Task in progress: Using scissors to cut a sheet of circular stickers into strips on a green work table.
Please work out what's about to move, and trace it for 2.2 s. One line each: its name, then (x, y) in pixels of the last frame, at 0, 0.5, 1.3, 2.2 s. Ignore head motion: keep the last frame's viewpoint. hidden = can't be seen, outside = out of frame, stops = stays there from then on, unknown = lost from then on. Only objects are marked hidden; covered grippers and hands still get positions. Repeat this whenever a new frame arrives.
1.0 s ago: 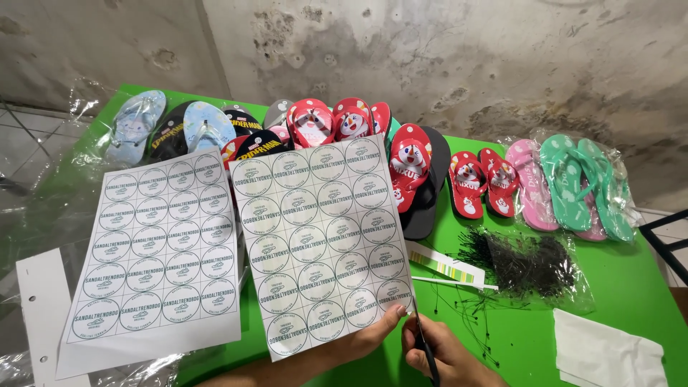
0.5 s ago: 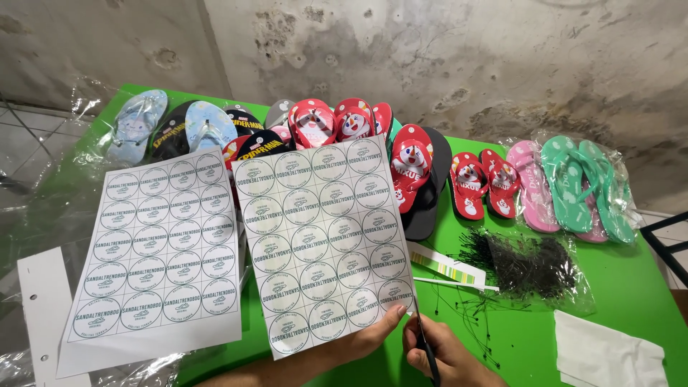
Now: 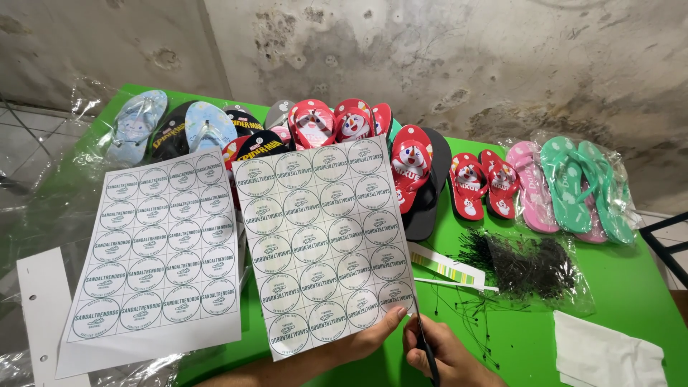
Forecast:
white sheet of circular stickers: (321, 243) (324, 241) (334, 241) (339, 241)

